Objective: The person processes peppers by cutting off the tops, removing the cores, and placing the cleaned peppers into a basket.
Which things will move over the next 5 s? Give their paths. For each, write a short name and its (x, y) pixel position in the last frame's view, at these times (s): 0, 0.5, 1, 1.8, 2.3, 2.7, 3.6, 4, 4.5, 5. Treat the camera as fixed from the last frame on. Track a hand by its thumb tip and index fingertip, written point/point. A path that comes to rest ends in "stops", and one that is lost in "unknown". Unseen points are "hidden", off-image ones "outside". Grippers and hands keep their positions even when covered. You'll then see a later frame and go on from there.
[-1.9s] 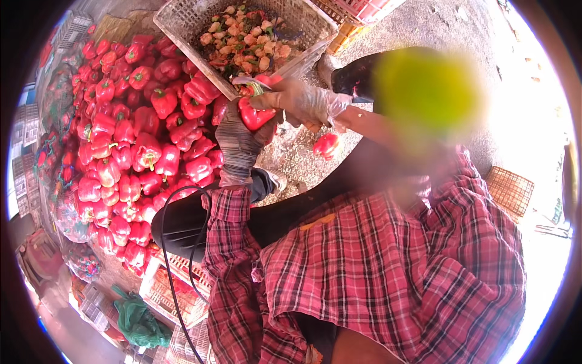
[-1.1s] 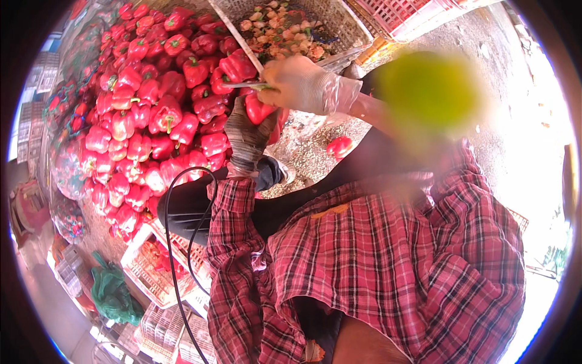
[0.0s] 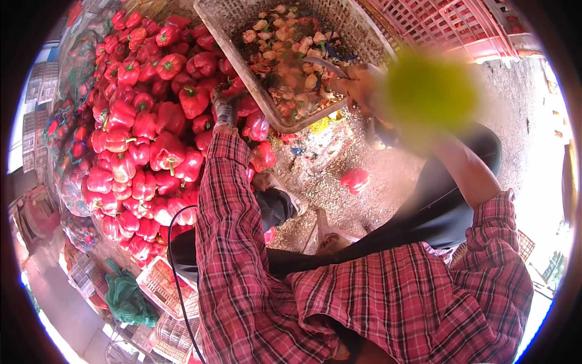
curved knife with wooden handle: (336, 71) (261, 116) (317, 150) (332, 104) (288, 126) (270, 129) (381, 87) (402, 104) (394, 79) (352, 147)
large red bell pepper: (239, 93) (227, 117) (237, 128) (304, 152) (283, 142) (278, 168) hidden hidden hidden hidden
small red bell pepper: (355, 180) (355, 180) (355, 180) (355, 180) (355, 180) (355, 180) (355, 180) (358, 176) (355, 166) (317, 152)
left hand: (247, 91)/(229, 84) (238, 120)/(211, 111) (232, 135)/(208, 122) (277, 186)/(258, 147) (313, 164)/(263, 122) (299, 167)/(274, 141) (134, 257)/(127, 250) (360, 191)/(355, 166) (364, 171)/(355, 158) (327, 175)/(305, 144)
right hand: (337, 89)/(335, 88) (276, 128)/(271, 123) (338, 163)/(335, 160) (328, 127)/(317, 119) (280, 165)/(294, 152) (268, 174)/(280, 144) (401, 97)/(402, 102) (420, 108)/(421, 111) (390, 110)/(391, 111) (341, 175)/(346, 127)

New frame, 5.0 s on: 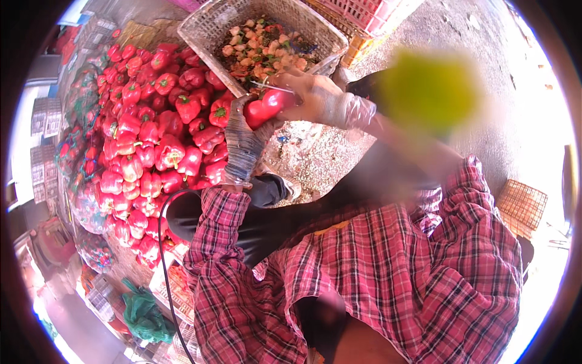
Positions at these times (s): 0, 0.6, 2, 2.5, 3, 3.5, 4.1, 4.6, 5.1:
curved knife with wooden handle: (286, 91) (244, 107) (250, 109) (265, 83) (288, 74) (229, 223) (202, 327) (197, 307) (161, 303)
small red bell pepper: (267, 106) (226, 123) (259, 127) (259, 141) (272, 135) (161, 195) (216, 335) (216, 330) (200, 306)
left hand: (277, 120)/(254, 100) (243, 121)/(222, 120) (241, 121)/(249, 118) (215, 106)/(230, 103) (273, 146)/(276, 135) (181, 196)/(171, 187) (220, 317)/(210, 310) (212, 320)/(211, 319) (195, 313)/(194, 312)
right hand: (283, 113)/(279, 79) (239, 124)/(246, 98) (248, 125)/(257, 113) (256, 96)/(260, 101) (277, 84)/(282, 93) (190, 148)/(199, 145) (209, 327)/(200, 320) (208, 316)/(209, 309) (169, 311)/(170, 299)

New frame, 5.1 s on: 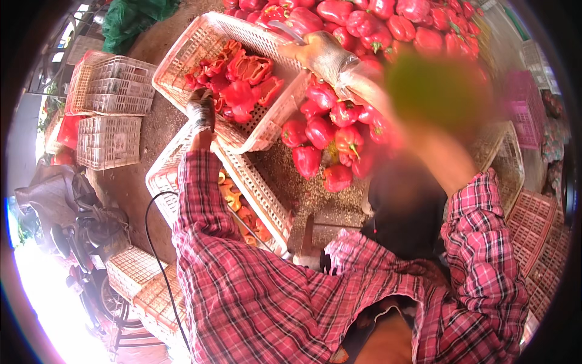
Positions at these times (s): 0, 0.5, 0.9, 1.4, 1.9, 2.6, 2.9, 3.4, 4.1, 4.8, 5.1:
curved knife with wooden handle: (296, 38) (292, 60) (296, 54) (307, 46) (474, 101) (506, 220) (504, 221) (502, 213) (500, 206) (498, 198) (495, 185)
split-open red pepper: (202, 80) (202, 80) (211, 77) (207, 32) (515, 113) (529, 250) (525, 257) (521, 250) hidden hidden hidden
red bell pepper: (437, 88) (437, 88) (437, 88) (437, 88) (437, 88) (437, 88) (437, 88) (437, 88) (437, 88) (430, 81) (478, 158)
left hand: (212, 87)/(211, 86) (215, 91)/(207, 95) (219, 83)/(212, 93) (197, 57)/(193, 55) (470, 89)/(470, 77) (507, 212)/(506, 212) (509, 226)/(506, 226) (509, 229)/(507, 227) (405, 46)/(394, 17) (444, 98)/(437, 94) (487, 147)/(484, 153)
right hand: (282, 51)/(299, 57) (292, 63)/(293, 52) (295, 58)/(294, 49) (309, 50)/(304, 35) (486, 110)/(492, 81) (506, 223)/(517, 212) (503, 229)/(513, 216) (500, 226)/(506, 214) (486, 218)/(486, 219) (493, 202)/(491, 206) (491, 188)/(486, 187)

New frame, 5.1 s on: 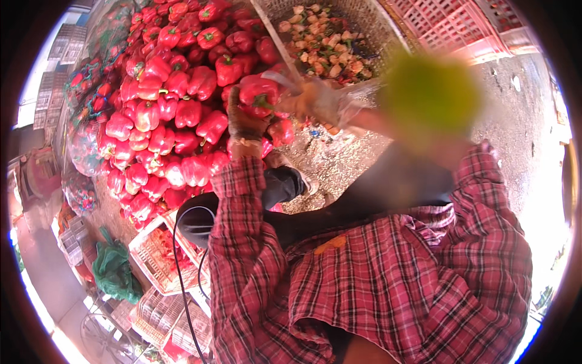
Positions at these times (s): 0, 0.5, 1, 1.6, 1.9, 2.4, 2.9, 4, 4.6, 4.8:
curved knife with wooden handle: (289, 85) (311, 93) (315, 92) (354, 59) (343, 67) (341, 63) (343, 71) (279, 129) (274, 109) (277, 113)
red bell pepper: (258, 95) (285, 98) (290, 93) (293, 81) (328, 96) (326, 103) (331, 104) (280, 156) hidden hidden
left hand: (236, 88)/(254, 81) (259, 105)/(285, 82) (274, 82)/(282, 76) (280, 78)/(287, 70) (335, 101)/(342, 95) (343, 123)/(341, 106) (317, 122)/(312, 98) (259, 163)/(270, 159) (152, 227)/(140, 229) (204, 180)/(179, 174)
right hand: (285, 101)/(289, 104) (306, 108)/(318, 119) (321, 109)/(319, 107) (349, 72)/(339, 51) (344, 88)/(348, 84) (348, 93)/(351, 92) (355, 88)/(361, 94) (282, 155)/(290, 140) (277, 130)/(285, 135) (285, 132)/(290, 131)

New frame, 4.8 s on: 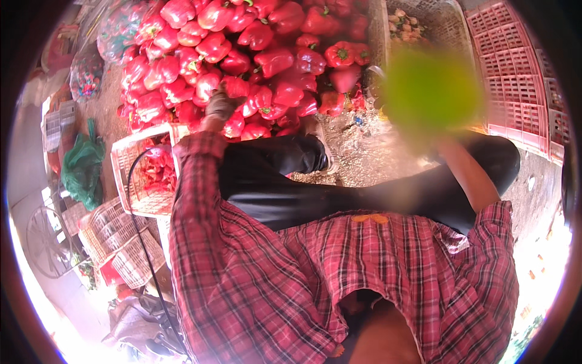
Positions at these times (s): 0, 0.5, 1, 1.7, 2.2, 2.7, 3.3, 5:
curved knife with wooden handle: (378, 72) (380, 84) (379, 77) (432, 80) (436, 83) (436, 66) stops
red bell pepper: (208, 87) (213, 89) (359, 64) (421, 89) (413, 90) (414, 78) (414, 74) hidden
left hand: (240, 99)/(215, 82) (254, 84)/(223, 77) (376, 90)/(338, 47) (422, 111)/(410, 63) (401, 82)/(403, 73) (417, 95)/(409, 53) (410, 87)/(399, 59) (281, 64)/(278, 57)
right hand: (378, 91)/(379, 94) (385, 93)/(385, 92) (380, 97)/(384, 98) (430, 88)/(417, 88) (423, 102)/(421, 93) (439, 76)/(424, 82) (426, 73)/(415, 75) (436, 73)/(435, 83)

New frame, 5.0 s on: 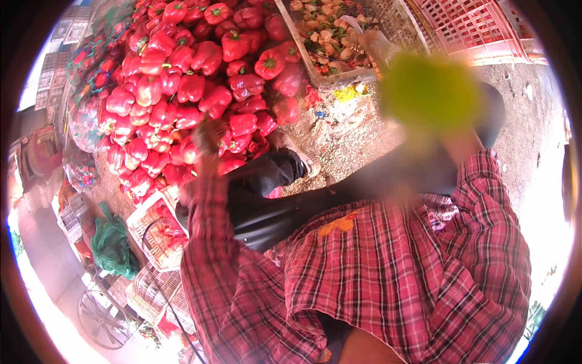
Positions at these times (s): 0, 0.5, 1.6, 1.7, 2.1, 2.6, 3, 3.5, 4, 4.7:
curved knife with wooden handle: (358, 32) (377, 39) (327, 69) (328, 71) (341, 78) (334, 94) (344, 79) (355, 55) (365, 56) (352, 42)
dark red bell pepper: (246, 86) (257, 70) (313, 86) (323, 95) (330, 109) (306, 90) (347, 84) (361, 75) (368, 98) (341, 89)
left hand: (216, 111)/(213, 104) (259, 66)/(240, 73) (319, 100)/(294, 76) (335, 106)/(306, 77) (338, 124)/(317, 90) (266, 99)/(292, 73) (294, 93)/(317, 72) (345, 93)/(318, 55) (341, 106)/(331, 76) (329, 117)/(305, 92)
right hand: (359, 43)/(366, 53) (371, 54)/(372, 54) (335, 99)/(331, 61) (337, 106)/(329, 68) (344, 118)/(333, 96) (348, 100)/(337, 67) (362, 85)/(356, 52) (356, 95)/(366, 54) (360, 99)/(356, 87) (360, 76)/(352, 78)

